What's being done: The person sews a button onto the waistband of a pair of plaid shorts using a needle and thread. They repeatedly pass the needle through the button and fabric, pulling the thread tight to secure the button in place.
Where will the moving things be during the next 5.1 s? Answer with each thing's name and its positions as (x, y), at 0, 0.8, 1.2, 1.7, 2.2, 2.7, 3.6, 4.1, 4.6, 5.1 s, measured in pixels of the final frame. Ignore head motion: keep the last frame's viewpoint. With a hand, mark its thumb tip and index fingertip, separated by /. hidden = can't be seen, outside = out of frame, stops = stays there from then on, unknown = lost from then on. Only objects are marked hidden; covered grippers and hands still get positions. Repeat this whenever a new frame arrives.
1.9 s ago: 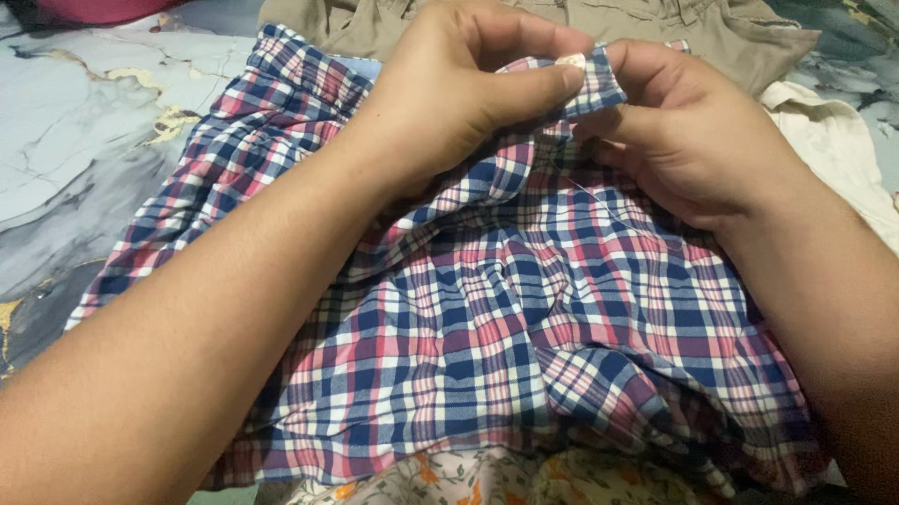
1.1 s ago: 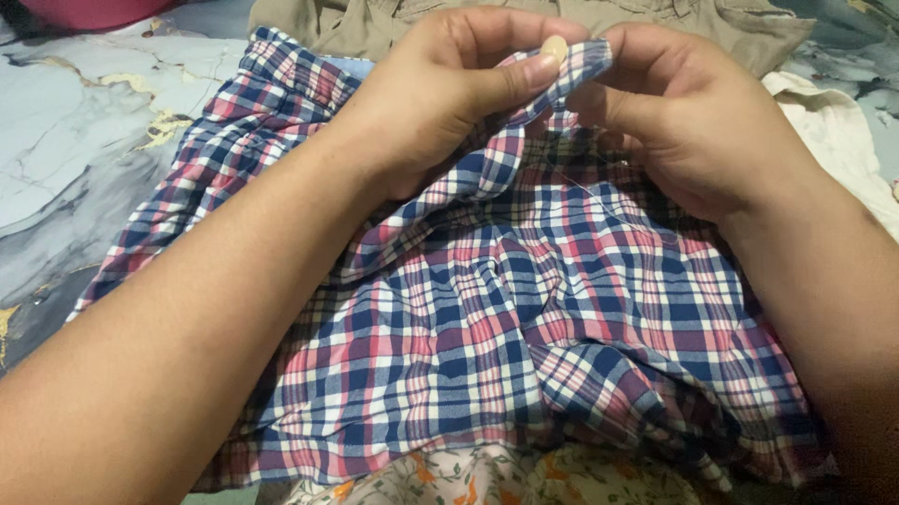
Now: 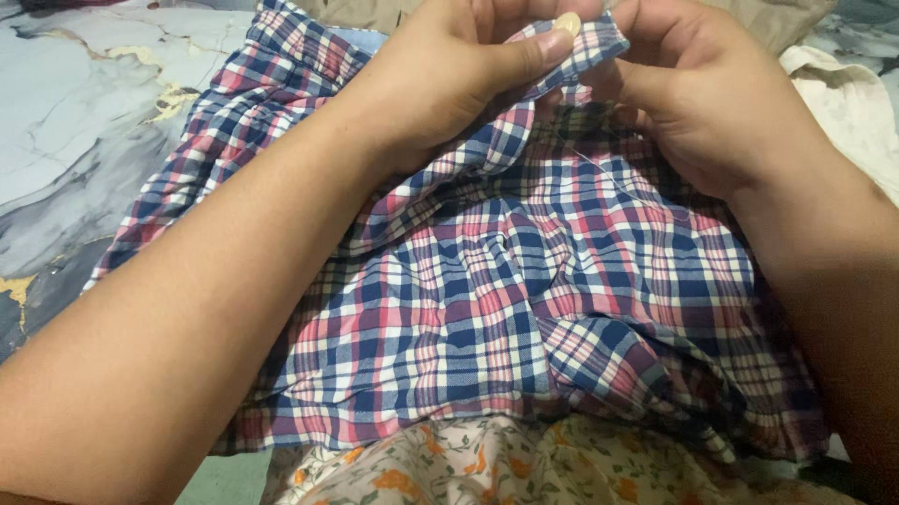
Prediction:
cream button: (567, 25) (560, 20) (563, 15) (571, 25) (569, 28) (569, 34) (570, 35) (572, 26) (587, 19) (585, 18)
left hand: (564, 42)/(587, 19) (566, 32)/(583, 2) (569, 24)/(583, 6) (567, 35)/(588, 24) (567, 38)/(584, 25) (572, 46)/(583, 34) (565, 49)/(577, 36) (571, 44)/(582, 24) (586, 40)/(591, 9) (579, 37)/outside
right hand: (587, 64)/(569, 48) (591, 74)/(566, 49) (595, 84)/(566, 47) (591, 74)/(580, 54) (590, 71)/(578, 47) (591, 72)/(582, 48) (591, 80)/(581, 57) (590, 76)/(583, 57) (600, 73)/(587, 48) (617, 24)/(597, 13)

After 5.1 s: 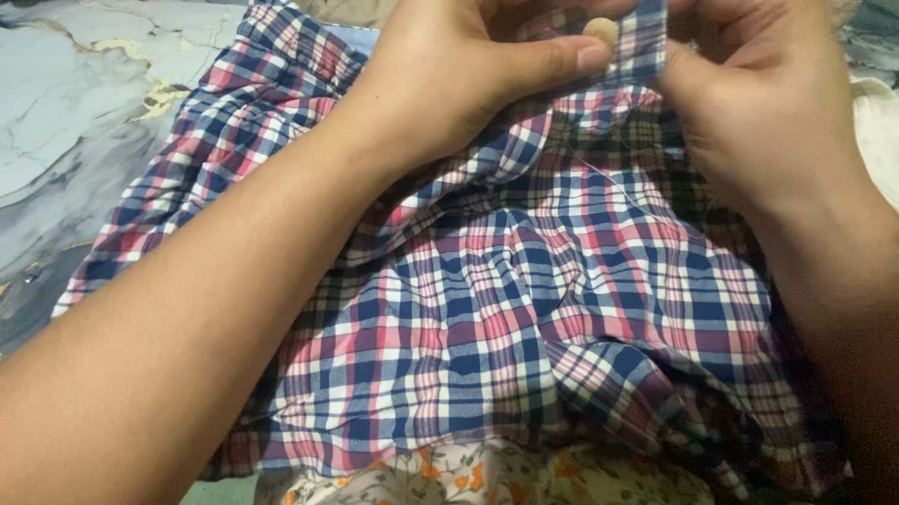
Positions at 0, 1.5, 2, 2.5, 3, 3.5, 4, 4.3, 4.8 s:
plaid shorts: (478, 260) (472, 244) (468, 243) (469, 241) (466, 240) (464, 243) (465, 245) stops
cream button: (600, 32) outside outside hidden hidden hidden hidden hidden hidden
needle with white thread: hidden (612, 84) (614, 70) (608, 32) (611, 33) (611, 50) (610, 30) (619, 1) (580, 36)
left hand: (593, 52)/(602, 4) (598, 26)/outside (597, 6)/(601, 2) (585, 1)/(582, 34) (574, 10)/(570, 20) (603, 29)/(580, 8) (557, 27)/(534, 3) outside (526, 20)/(534, 30)
right hand: (633, 40)/(612, 28) (615, 59)/(605, 26) (610, 45)/(603, 31) (617, 26)/(625, 49) (636, 30)/(643, 51) (631, 36)/(626, 56) (623, 29)/(633, 55) (631, 23)/(621, 41) (594, 52)/(586, 44)

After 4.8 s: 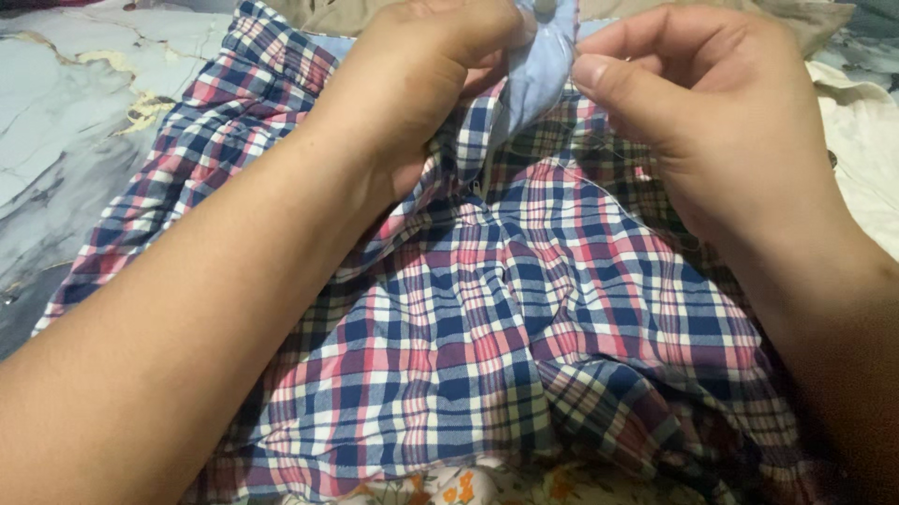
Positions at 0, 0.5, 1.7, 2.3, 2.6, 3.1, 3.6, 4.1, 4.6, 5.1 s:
needle with white thread: (573, 50) (570, 51) (595, 33) (596, 61) (570, 68) (620, 20) (594, 2) outside (702, 8) (570, 147)
left hand: (518, 35)/(526, 45) (545, 31)/(561, 4) (562, 15)/(532, 22) unknown
right hand: (588, 67)/(580, 59) (589, 69)/(581, 67) (614, 21)/(592, 62) (616, 43)/(599, 47) (590, 59)/(581, 55) (647, 3)/(648, 11) (619, 27)/(610, 44) outside/(747, 17) (781, 39)/(793, 61) (813, 124)/(775, 181)

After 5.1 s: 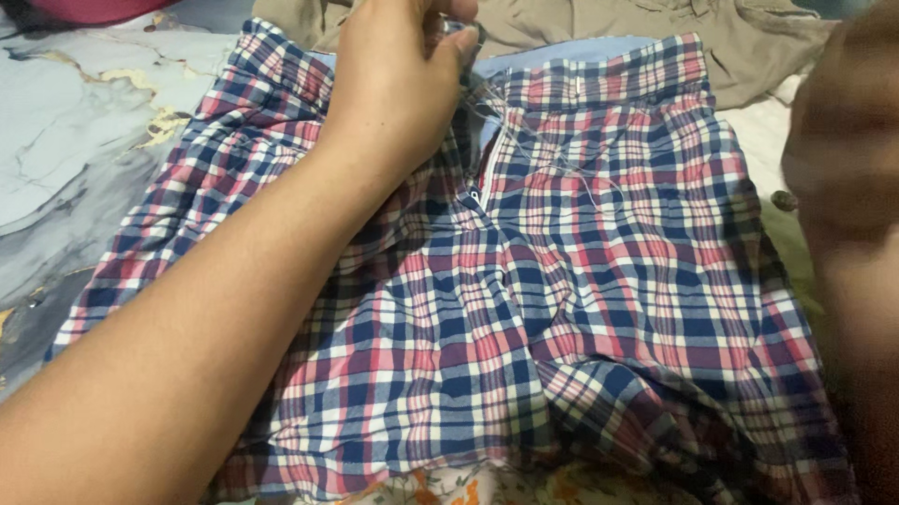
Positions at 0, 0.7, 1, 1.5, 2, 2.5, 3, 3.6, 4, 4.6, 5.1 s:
cream button: hidden hidden hidden hidden hidden hidden (573, 55) (523, 24) hidden hidden hidden
needle with white thread: (562, 161) (509, 118) (564, 90) (660, 32) (602, 171) (564, 92) (571, 73) (584, 146) (594, 184) (671, 19) (607, 37)
left hand: (468, 36)/(455, 10) outside/(437, 31) (425, 7)/(429, 20) (421, 29)/(448, 38) (407, 17)/(437, 15) outside (548, 65)/(553, 24) (521, 28)/(496, 14) (517, 21)/(496, 12) unknown
right hand: (779, 141)/(748, 193) (536, 139)/(518, 113) (582, 88)/(570, 101) (682, 25)/(679, 79) (677, 236)/(675, 244) (587, 99)/(562, 98) (581, 80)/(569, 89) (601, 154)/(604, 169) (618, 151)/(629, 170) (672, 33)/(667, 73) (628, 52)/(618, 59)

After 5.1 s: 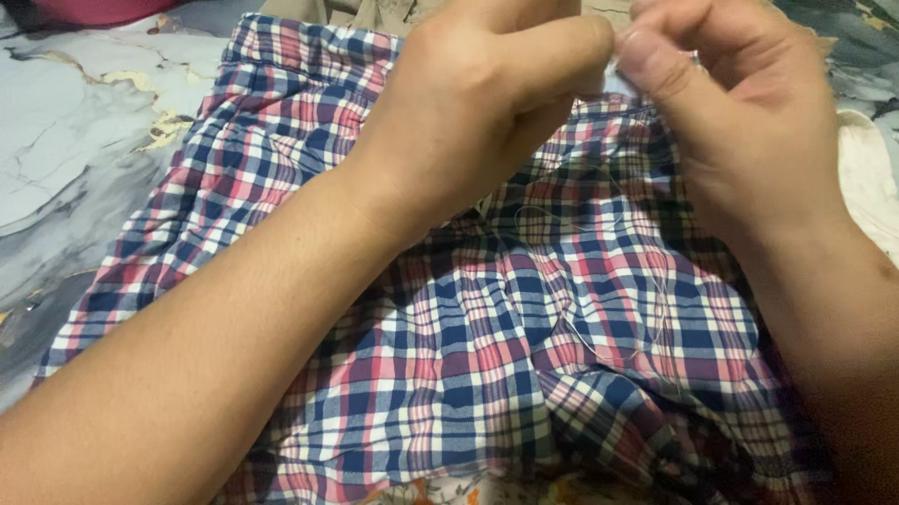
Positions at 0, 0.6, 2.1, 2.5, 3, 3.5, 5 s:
needle with white thread: (621, 39) (686, 21) (593, 164) (624, 39) (648, 46) (689, 27) (682, 72)
left hand: (565, 63)/(564, 87) (552, 31)/outside unknown
right hand: (643, 55)/(631, 63) (702, 19)/(702, 6) (632, 193)/(638, 215) (693, 27)/(653, 41) (675, 24)/(648, 52) (725, 8)/(710, 54) (723, 13)/(711, 59)

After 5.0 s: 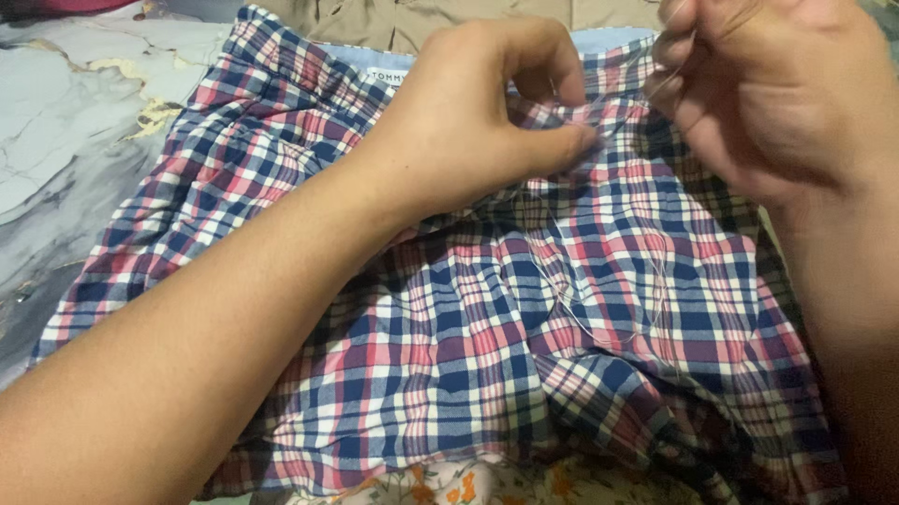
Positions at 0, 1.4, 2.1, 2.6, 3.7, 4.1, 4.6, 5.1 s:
cream button: hidden hidden (575, 160) (575, 171) (578, 164) (584, 161) (586, 162) (589, 91)
needle with white thread: (677, 56) (588, 129) (598, 134) (612, 122) (663, 112) (685, 77) (690, 105) (732, 22)
left hand: (591, 134)/(573, 98) (567, 142)/(559, 122) (572, 162)/(566, 131) (570, 179)/(568, 145) (577, 169)/(566, 138) (584, 168)/(567, 136) (581, 173)/(572, 140) (582, 118)/(582, 97)
right hand: outside/(706, 41) (598, 135)/(585, 135) (613, 129)/(581, 136) (639, 74)/(606, 122) (676, 61)/(644, 121) outside/(725, 86) outside/(725, 13) outside

